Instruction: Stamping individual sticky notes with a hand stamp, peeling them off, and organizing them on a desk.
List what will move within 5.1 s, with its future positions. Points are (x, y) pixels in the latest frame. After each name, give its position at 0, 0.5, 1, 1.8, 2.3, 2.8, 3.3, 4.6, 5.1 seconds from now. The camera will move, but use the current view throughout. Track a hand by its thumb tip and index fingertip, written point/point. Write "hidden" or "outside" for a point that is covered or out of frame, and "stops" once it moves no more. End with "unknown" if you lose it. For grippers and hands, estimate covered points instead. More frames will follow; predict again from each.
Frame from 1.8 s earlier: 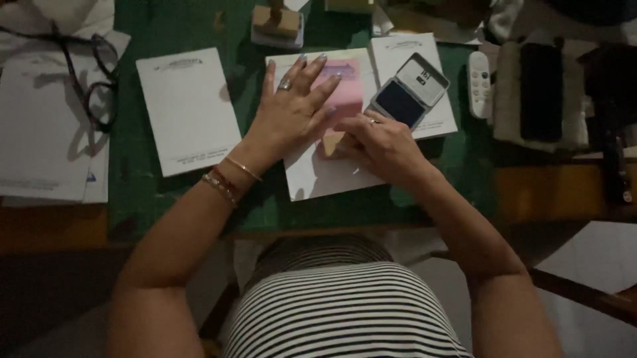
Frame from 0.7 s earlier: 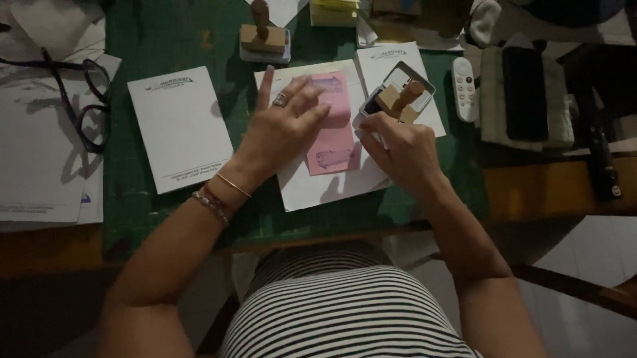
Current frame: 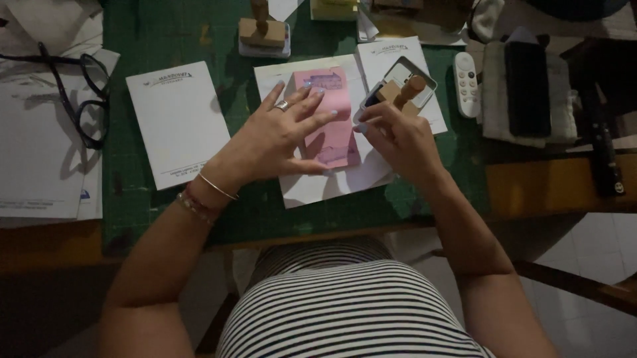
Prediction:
wooden hand stamp: (399, 98) (399, 98) (399, 98) (396, 96) (390, 99) (386, 102) (334, 146) (397, 96) (398, 97)
left hand: (331, 170)/(339, 116) (330, 176)/(340, 110) (316, 110)/(313, 98) (326, 121)/(337, 102) (331, 112)/(329, 89) (328, 114)/(341, 91) (331, 117)/(341, 90) (333, 155)/(341, 105) (337, 164)/(348, 109)
right hand: (365, 124)/(359, 115) (368, 123)/(359, 116) (411, 100)/(405, 95) (408, 94)/(407, 76) (397, 98)/(398, 80) (392, 99)/(395, 84) (343, 145)/(339, 133) (403, 90)/(410, 81) (400, 91)/(420, 63)

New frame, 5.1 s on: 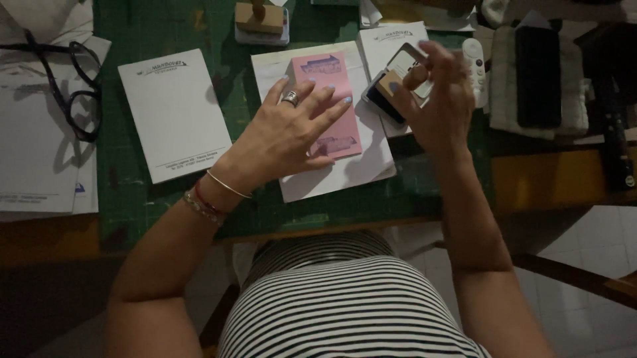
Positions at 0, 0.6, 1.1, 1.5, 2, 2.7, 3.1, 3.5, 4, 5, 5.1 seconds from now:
wooden hand stamp: (400, 87) (404, 86) (404, 86) (404, 86) (404, 86) (404, 86) (404, 86) (404, 86) (397, 86) (360, 117) (341, 134)
left hand: (337, 158)/(348, 99) (332, 156)/(343, 103) (337, 165)/(344, 103) (334, 166)/(345, 102) (335, 163)/(345, 104) (331, 155)/(344, 102) (334, 146)/(342, 105) (326, 119)/(333, 108) (315, 95)/(327, 53) (331, 118)/(343, 82) (332, 117)/(344, 82)
right hand: (403, 81)/(424, 50) (367, 122)/(364, 111) (368, 114)/(361, 104) (371, 111)/(364, 105) (376, 106)/(366, 104) (376, 109)/(367, 104) (367, 125)/(365, 110) (371, 115)/(367, 105) (399, 81)/(416, 66) (365, 113)/(377, 100) (351, 129)/(353, 120)

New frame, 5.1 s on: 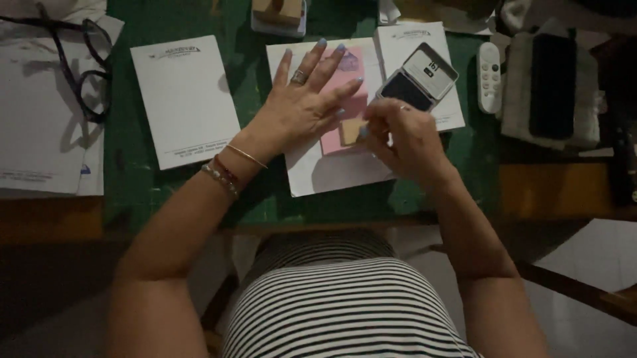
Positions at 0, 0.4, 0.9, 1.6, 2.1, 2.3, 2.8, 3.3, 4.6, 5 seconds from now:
wooden hand stamp: (357, 131) (346, 133) (372, 121) (413, 85) (414, 84) (415, 85) (415, 85) (413, 84) (345, 133) (377, 117)
left hand: (347, 113)/(361, 79) (346, 117)/(361, 78) (344, 107)/(354, 92) (344, 167)/(363, 99) (348, 147)/(363, 100) (341, 129)/(340, 114) (340, 93)/(357, 67) (356, 103)/(353, 83) (348, 109)/(358, 75) (338, 108)/(353, 82)
right hand: (367, 127)/(370, 117) (352, 130)/(354, 124) (374, 118)/(390, 102) (418, 82)/(431, 70) (416, 82)/(431, 69) (417, 82)/(431, 69) (416, 80)/(432, 67) (416, 83)/(432, 69) (349, 130)/(355, 117) (387, 111)/(395, 95)

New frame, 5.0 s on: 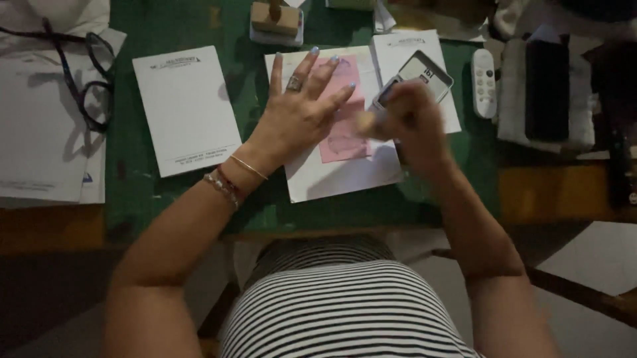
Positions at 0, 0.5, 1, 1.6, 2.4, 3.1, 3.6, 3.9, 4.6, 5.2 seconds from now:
wooden hand stamp: (373, 122) (413, 88) (405, 93) (406, 92) (407, 92) (406, 92) (406, 95) (357, 138) (351, 139) (416, 88)
left hand: (335, 114)/(350, 88) (344, 133)/(359, 98) (347, 158)/(359, 98) (345, 163)/(360, 101) (343, 140)/(352, 113) (330, 93)/(335, 56) (344, 123)/(347, 85) (342, 120)/(349, 75) (336, 104)/(346, 75) (335, 100)/(338, 74)
right hand: (383, 116)/(390, 101) (419, 81)/(431, 76) (407, 87)/(424, 78) (409, 87)/(424, 77) (409, 88)/(425, 77) (410, 89)/(425, 79) (413, 90)/(425, 80) (361, 136)/(367, 124) (349, 142)/(357, 129) (425, 77)/(437, 74)

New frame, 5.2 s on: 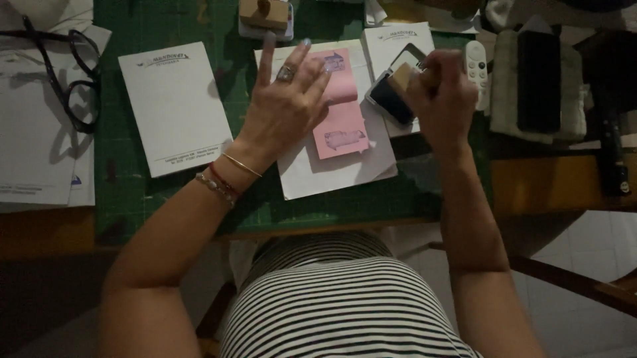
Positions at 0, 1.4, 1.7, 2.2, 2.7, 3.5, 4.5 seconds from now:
wooden hand stamp: (409, 82) (398, 88) (402, 88) (403, 92) (403, 92) (396, 88) (337, 133)
left hand: (328, 96)/(330, 68) (348, 143)/(352, 108) (349, 156)/(353, 107) (345, 144)/(355, 105) (326, 107)/(341, 89) (333, 114)/(348, 84) (333, 118)/(349, 84)
right hand: (418, 70)/(430, 67) (406, 81)/(416, 76) (392, 85)/(417, 58) (392, 114)/(409, 88) (415, 80)/(421, 82) (403, 84)/(412, 68) (340, 138)/(344, 123)

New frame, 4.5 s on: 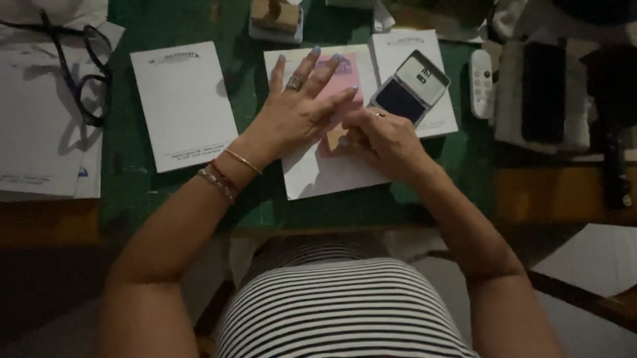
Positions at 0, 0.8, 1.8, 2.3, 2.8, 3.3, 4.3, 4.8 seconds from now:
wooden hand stamp: (342, 136) (415, 89) stops
left hand: (338, 121)/(355, 88) (338, 166)/(355, 100) (343, 149)/(358, 106) (342, 153)/(354, 114) (339, 149)/(357, 111) (340, 147)/(357, 109) (340, 141)/(357, 114) (335, 128)/(333, 126)
right hand: (345, 141)/(349, 126) (418, 87)/(432, 74) (419, 88)/(433, 74) (415, 87)/(427, 70) (375, 143)/(379, 122) (374, 144)/(373, 130) (372, 138)/(369, 131) (371, 142)/(366, 134)

